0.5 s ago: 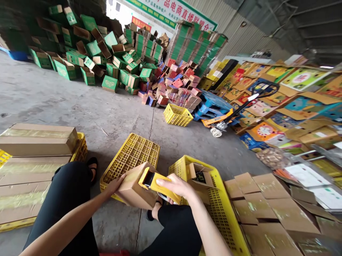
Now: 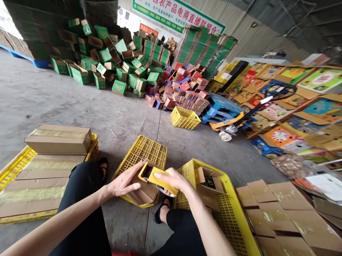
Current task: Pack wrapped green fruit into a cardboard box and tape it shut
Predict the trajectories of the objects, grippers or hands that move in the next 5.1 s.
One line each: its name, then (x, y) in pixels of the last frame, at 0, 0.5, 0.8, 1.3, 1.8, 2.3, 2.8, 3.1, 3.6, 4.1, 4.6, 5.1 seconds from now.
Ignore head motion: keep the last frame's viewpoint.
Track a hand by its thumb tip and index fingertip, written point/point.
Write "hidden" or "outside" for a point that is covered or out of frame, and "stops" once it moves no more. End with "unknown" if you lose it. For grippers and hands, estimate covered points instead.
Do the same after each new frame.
brown cardboard box: (143, 190) (145, 189) (146, 190) (146, 192) (148, 191) (149, 184) (150, 185) (147, 181) (152, 181) (151, 180) (151, 180) (152, 184)
yellow tape dispenser: (157, 178) (160, 186) (161, 189) (161, 189) (163, 188) (175, 192) (174, 191) (169, 186) (175, 192) (182, 197) (182, 198) (175, 202)
left hand: (138, 185)/(143, 163) (138, 201)/(148, 174) (138, 200)/(148, 176) (139, 203)/(148, 177) (140, 205)/(152, 179) (141, 199)/(152, 179) (152, 198)/(163, 178) (147, 198)/(158, 175) (150, 204)/(163, 179) (150, 204)/(164, 182) (153, 203)/(167, 182) (156, 185)/(159, 167)
right hand: (154, 174)/(159, 182) (160, 181)/(165, 193) (161, 184)/(167, 194) (160, 185)/(166, 193) (162, 186)/(168, 194) (175, 188)/(179, 195) (173, 186)/(177, 194) (168, 182)/(173, 191) (175, 190)/(179, 197) (181, 194)/(185, 204) (185, 195)/(186, 201) (173, 195)/(177, 199)

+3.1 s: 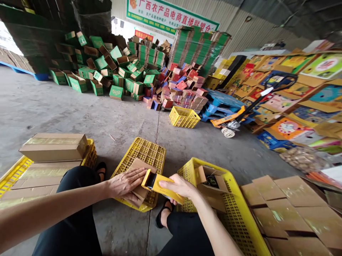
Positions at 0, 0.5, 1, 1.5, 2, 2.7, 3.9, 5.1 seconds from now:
brown cardboard box: (138, 182) (144, 182) (143, 181) (143, 181) (143, 185) (141, 187) (142, 185) (144, 187)
yellow tape dispenser: (161, 186) (167, 192) (175, 197) (175, 198) (170, 203) (162, 191) (139, 177) hidden
left hand: (139, 200)/(150, 175) (142, 206)/(154, 179) (143, 207)/(156, 183) (146, 205)/(160, 182) (147, 185)/(151, 167) (131, 165)/(137, 173) (131, 185)/(130, 167) (134, 196)/(137, 171)
right hand: (159, 182)/(166, 191) (167, 190)/(173, 198) (174, 194)/(179, 204) (178, 194)/(181, 201) (168, 196)/(173, 200) (159, 188)/(167, 196) (138, 174)/(141, 182) unknown

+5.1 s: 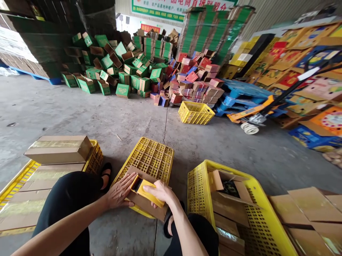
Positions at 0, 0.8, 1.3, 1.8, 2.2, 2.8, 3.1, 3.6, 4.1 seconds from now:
yellow tape dispenser: hidden (149, 193) (155, 198) (156, 198) (163, 203) (162, 205) (163, 205) (168, 207) (167, 209)
left hand: (134, 207)/(138, 179) (134, 208)/(139, 179) (135, 208)/(142, 183) (139, 210)/(146, 184) (139, 209)/(146, 183) (144, 217)/(153, 191) (144, 215)/(152, 190) (143, 214)/(152, 190) (142, 213)/(151, 192)

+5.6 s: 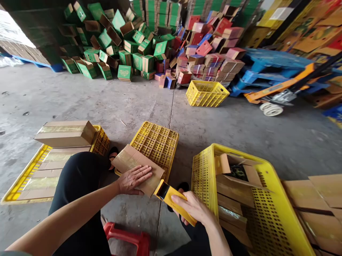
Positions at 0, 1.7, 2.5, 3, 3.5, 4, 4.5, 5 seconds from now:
brown cardboard box: (138, 170) (139, 171) (145, 176) (119, 177) (128, 176) (126, 171) (127, 172) (129, 171)
yellow tape dispenser: (173, 200) hidden (168, 189) (137, 169) (139, 171) (153, 178) stops
left hand: (143, 196)/(152, 173) (126, 154)/(124, 150) (129, 161)/(133, 169) (113, 179)/(124, 159) (121, 181)/(132, 161) (121, 183)/(131, 162) (126, 197)/(139, 163) (130, 189)/(139, 164)

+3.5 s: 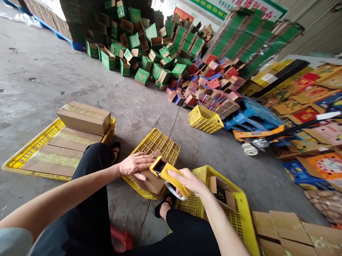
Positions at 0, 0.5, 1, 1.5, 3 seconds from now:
yellow tape dispenser: (168, 176) (179, 184) (179, 185) (177, 184) (183, 196)
left hand: (145, 180)/(155, 164) (146, 181)/(157, 165) (152, 194)/(165, 169) (151, 189)/(165, 170) (157, 195)/(171, 179)
right hand: (167, 170)/(172, 182) (179, 178)/(183, 190) (177, 179)/(183, 191) (178, 181)/(181, 192) (187, 194)/(189, 200)

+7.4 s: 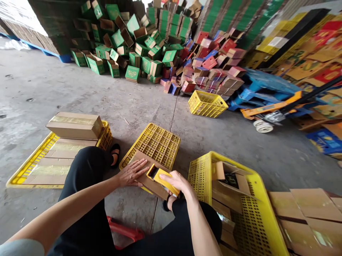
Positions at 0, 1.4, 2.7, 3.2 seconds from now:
yellow tape dispenser: (162, 178) (167, 183) (172, 190) (174, 192)
left hand: (143, 186)/(150, 167) (146, 190)/(154, 172) (151, 195)/(160, 178) (146, 191)/(155, 177)
right hand: (161, 174)/(165, 183) (166, 182)/(171, 189) (172, 189)/(178, 196) (172, 190)/(178, 198)

